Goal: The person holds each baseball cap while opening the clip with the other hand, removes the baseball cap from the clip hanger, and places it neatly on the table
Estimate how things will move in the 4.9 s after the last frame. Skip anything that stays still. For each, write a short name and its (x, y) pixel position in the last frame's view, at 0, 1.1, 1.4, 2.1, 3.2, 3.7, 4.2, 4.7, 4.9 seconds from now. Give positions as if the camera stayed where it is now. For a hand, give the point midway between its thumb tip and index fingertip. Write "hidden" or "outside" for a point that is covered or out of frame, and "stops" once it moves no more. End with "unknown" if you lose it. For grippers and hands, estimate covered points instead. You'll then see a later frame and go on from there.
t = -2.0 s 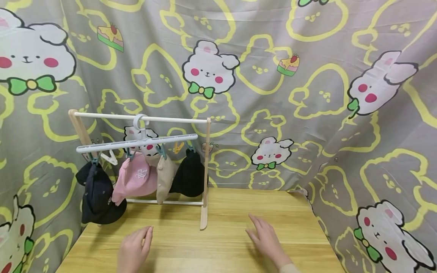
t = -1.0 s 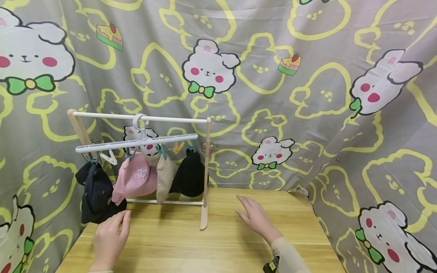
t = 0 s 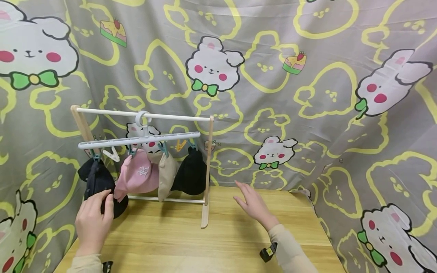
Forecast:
wooden rack with white rails: (143, 115) (143, 115) (143, 115) (143, 115) (143, 115) (145, 116) (145, 116) (149, 116) (154, 117)
navy baseball cap: (101, 184) (101, 184) (101, 184) (101, 184) (101, 184) (102, 191) (103, 191) (105, 192) (107, 193)
left hand: (107, 195) (84, 170) (77, 163) (72, 140) (56, 106) (63, 102) (67, 101) (72, 103) (77, 104)
right hand: (235, 191) (224, 171) (224, 165) (221, 145) (215, 127) (211, 125) (209, 125) (215, 124) (220, 125)

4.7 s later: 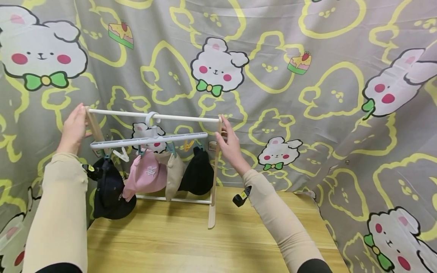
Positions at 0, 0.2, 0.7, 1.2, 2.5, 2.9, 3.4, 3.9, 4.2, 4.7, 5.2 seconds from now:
wooden rack with white rails: (154, 116) (159, 117) (173, 118) (186, 120) (222, 121) (228, 121) stops
pale blue clip hanger: (152, 140) (155, 140) (168, 142) (182, 143) (216, 144) (221, 144) stops
navy baseball cap: (111, 190) (113, 190) (125, 193) (137, 194) (171, 194) (177, 195) stops
pink baseball cap: (145, 174) (148, 175) (160, 177) (172, 179) (203, 180) (205, 180) stops
left hand: (81, 104) (85, 104) (98, 106) (115, 108) (154, 111) (162, 111) (164, 111) (162, 117) (161, 125) (159, 143) (160, 157)
right hand: (219, 124) (223, 125) (236, 126) (250, 127) (289, 125) (295, 125) (297, 125) (296, 126) (296, 129) (288, 141) (266, 152)

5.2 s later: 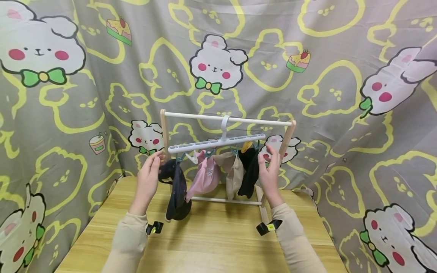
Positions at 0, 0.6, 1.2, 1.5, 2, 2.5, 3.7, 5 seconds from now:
left hand: (159, 154) (161, 167) (160, 166) (160, 164) (163, 164) (166, 168) (160, 180) (158, 181)
right hand: (265, 150) (240, 156) (218, 162) (206, 165) (189, 166) (182, 163) (174, 159) (177, 159)

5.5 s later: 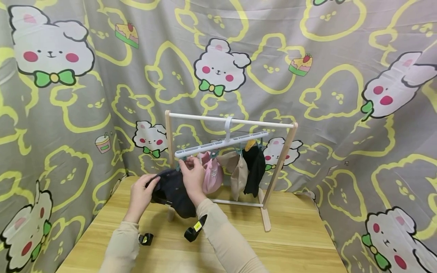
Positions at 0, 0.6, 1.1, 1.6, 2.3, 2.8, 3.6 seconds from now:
navy baseball cap: (174, 192) (171, 196) (169, 199) (167, 207) (171, 215) (165, 224) (157, 229)
left hand: (158, 177) (155, 178) (153, 179) (153, 183) (157, 191) (144, 196) (136, 201)

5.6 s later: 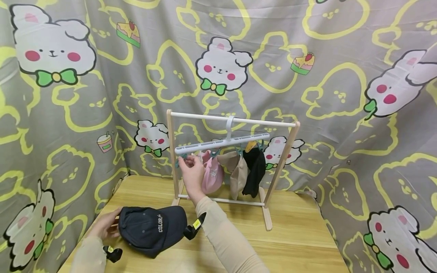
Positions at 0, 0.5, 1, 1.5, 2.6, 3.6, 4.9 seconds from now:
navy baseball cap: (151, 229) (150, 230) (142, 231) stops
right hand: (181, 158) (180, 157) (180, 157) (180, 157) (180, 157) (186, 157) (199, 166)

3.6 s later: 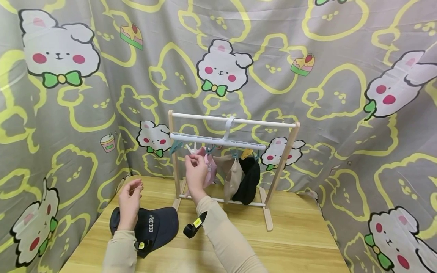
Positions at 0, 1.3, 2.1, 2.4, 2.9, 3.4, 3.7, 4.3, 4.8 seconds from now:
pink baseball cap: (210, 171) (210, 171) (210, 171) (210, 171) (204, 172) (204, 172) (206, 173) (208, 179) (209, 183)
left hand: (138, 183) (149, 184) (171, 178) (183, 177) (197, 175) (203, 176) (202, 177) (199, 178) (197, 179)
right hand: (187, 157) (200, 166) (213, 159) (212, 153) stops

